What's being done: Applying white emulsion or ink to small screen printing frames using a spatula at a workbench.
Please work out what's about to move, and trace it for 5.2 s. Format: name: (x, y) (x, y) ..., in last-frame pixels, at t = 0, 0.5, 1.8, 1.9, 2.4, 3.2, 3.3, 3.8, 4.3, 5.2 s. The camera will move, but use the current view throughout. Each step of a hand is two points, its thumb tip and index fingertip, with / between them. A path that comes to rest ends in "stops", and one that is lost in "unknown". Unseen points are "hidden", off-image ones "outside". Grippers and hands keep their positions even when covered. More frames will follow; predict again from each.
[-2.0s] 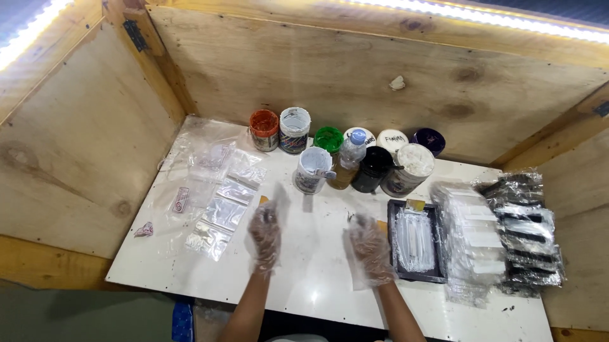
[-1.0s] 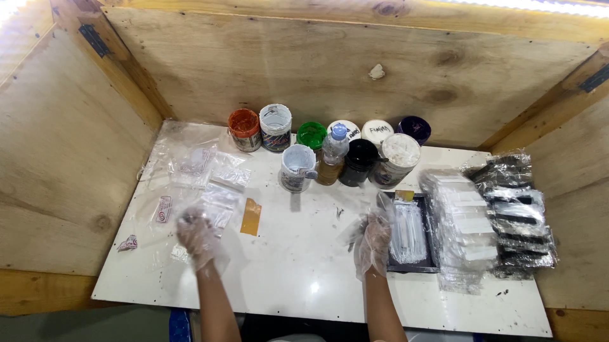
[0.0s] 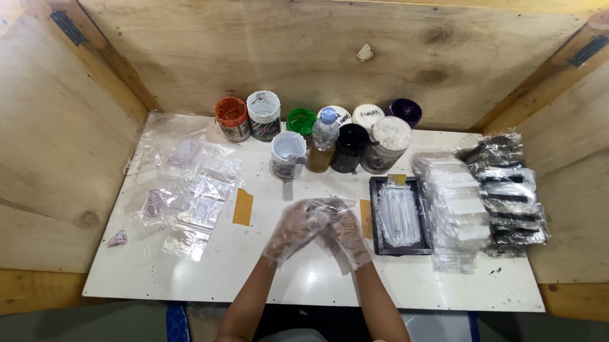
long clear plastic strip: (325, 207) (319, 197) (300, 199) (299, 197) (298, 222) (302, 207) (302, 207) (302, 211) (302, 213) (303, 216)
left hand: (301, 208)/(304, 208) (310, 194)/(306, 195) (255, 182)/(255, 183) (257, 183)/(253, 184) (266, 222)/(250, 205) (265, 225)/(257, 222) (263, 228)/(257, 224) (262, 209)/(247, 209) (253, 210)/(252, 213) (256, 225)/(250, 215)
right hand: (320, 210)/(327, 200) (328, 200)/(335, 199) (331, 205)/(337, 195) (340, 201)/(345, 191) (341, 202)/(349, 189) (342, 201)/(356, 181) (342, 200)/(355, 179) (343, 203)/(355, 181) (344, 205)/(357, 180) (340, 206)/(353, 187)

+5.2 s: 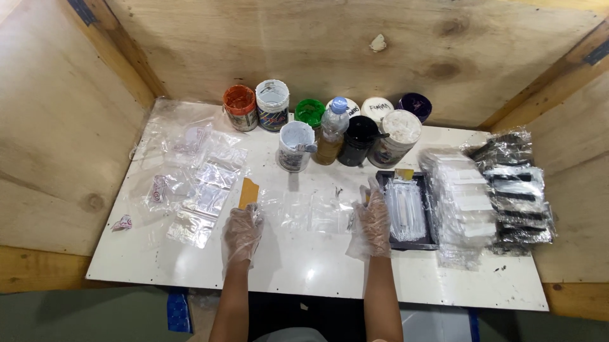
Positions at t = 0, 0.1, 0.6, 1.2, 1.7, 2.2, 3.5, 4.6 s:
black screen printing frame: (406, 211) (406, 211) (406, 211) (406, 211) (406, 211) (406, 211) (407, 209) (359, 212)
left hand: (261, 218)/(255, 208) (261, 218)/(255, 209) (261, 220)/(250, 207) (298, 227)/(296, 201) (303, 223)/(295, 203) (283, 212)/(263, 193) (404, 265)/(400, 225) (341, 254)/(341, 241)
right hand: (347, 201)/(360, 183) (349, 199)/(362, 180) (355, 196)/(372, 181) (303, 211)/(310, 195) (334, 198)/(353, 186) (340, 200)/(360, 184) (426, 215)/(439, 206) (391, 220)/(392, 216)

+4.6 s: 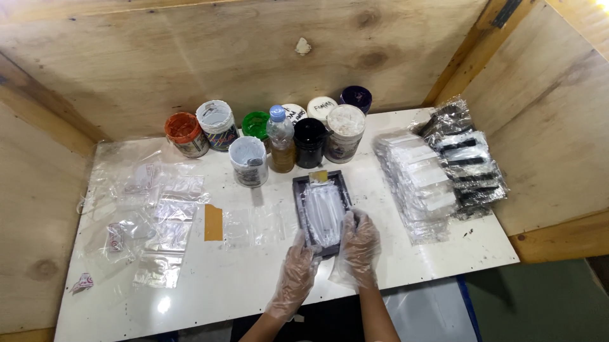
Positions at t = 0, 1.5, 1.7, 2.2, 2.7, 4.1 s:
open jar of white ink: (249, 161) (250, 162) (256, 168) (258, 180) stops
long metal spatula: (254, 162) (258, 167) (259, 186) (270, 212) (288, 190) (287, 199)
left hand: (316, 258)/(313, 245) (258, 162)/(220, 153) (251, 170)/(224, 159) (263, 189)/(232, 174) (279, 184)/(235, 172) (276, 190)/(240, 169)
right hand: (352, 214)/(353, 209) (246, 184)/(249, 155) (246, 199)/(242, 187) (267, 230)/(256, 218) (284, 195)/(286, 191) (295, 200)/(294, 199)

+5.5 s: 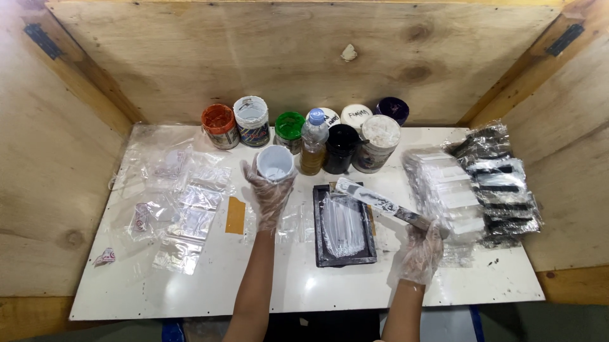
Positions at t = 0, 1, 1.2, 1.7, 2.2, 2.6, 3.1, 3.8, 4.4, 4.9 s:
long metal spatula: (392, 208) (391, 226) (393, 226) (401, 231) (399, 220) (392, 223) (398, 235) (401, 224) (393, 192) (310, 162)
left hand: (298, 173)/(244, 160) (302, 202)/(262, 193) (308, 206)/(271, 196) (315, 206)/(287, 195) (317, 206)/(288, 196) (317, 205)/(288, 195) (316, 205)/(288, 194) (314, 203)/(286, 193) (311, 202)/(284, 191) (316, 204)/(290, 193)
right hand: (436, 223)/(433, 221) (429, 234)/(439, 225) (422, 232)/(427, 222) (435, 241)/(444, 243) (436, 219)/(456, 218) (423, 221)/(443, 219) (439, 237)/(455, 231) (436, 225)/(453, 219) (442, 201)/(453, 200) (330, 154)/(340, 142)

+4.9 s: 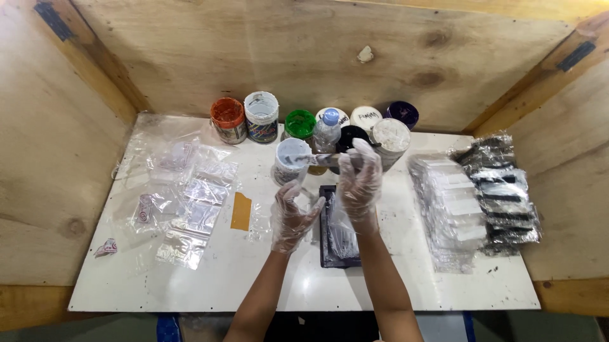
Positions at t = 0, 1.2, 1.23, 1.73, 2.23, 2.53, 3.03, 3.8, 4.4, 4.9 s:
long metal spatula: (322, 160) (299, 160) stops
small yellow squeegee card: (345, 187) (345, 187) (345, 187) (344, 187) (346, 188) (345, 191) (347, 201) (347, 243) (351, 198) (344, 186)
left hand: (325, 202)/(300, 189) (315, 195)/(298, 172) (315, 196)/(299, 174) (331, 213)/(325, 199) (327, 233)/(323, 210) (328, 244)/(322, 213) (329, 253)/(326, 209) stops
right hand: (345, 152)/(357, 141) (353, 165)/(355, 155) (361, 162)/(357, 156) (344, 188)/(351, 179) (345, 189)/(341, 180) (345, 199)/(345, 188) (351, 203)/(344, 203) (357, 247)/(357, 246) (356, 204)/(361, 195) (345, 189)/(344, 175)

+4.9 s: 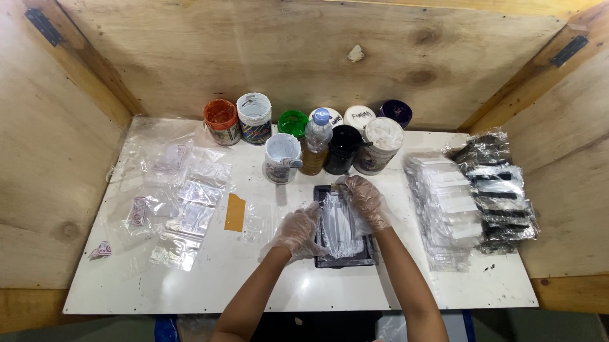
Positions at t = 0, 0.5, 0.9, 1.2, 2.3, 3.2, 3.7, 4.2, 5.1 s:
black screen printing frame: (343, 225) (343, 225) (343, 225) (341, 225) (369, 221) (327, 226) (317, 223) stops
small yellow squeegee card: (339, 189) (340, 188) (340, 188) (340, 188) (340, 188) (340, 188) (340, 188) (340, 188) (314, 211)
left hand: (327, 259)/(321, 210) (330, 251)/(322, 210) (329, 233)/(328, 210) (327, 256)/(324, 208) (317, 230)/(313, 216) (302, 240)/(295, 218) (294, 244)/(295, 225) (293, 245)/(293, 225) (293, 245)/(290, 219)
right hand: (340, 193)/(339, 178) (351, 187)/(356, 169) (371, 219)/(370, 208) (361, 222)/(369, 217) (385, 228)/(390, 228) (340, 230)/(350, 230) (335, 222)/(343, 224) (339, 208)/(347, 203) (317, 219)/(320, 205)

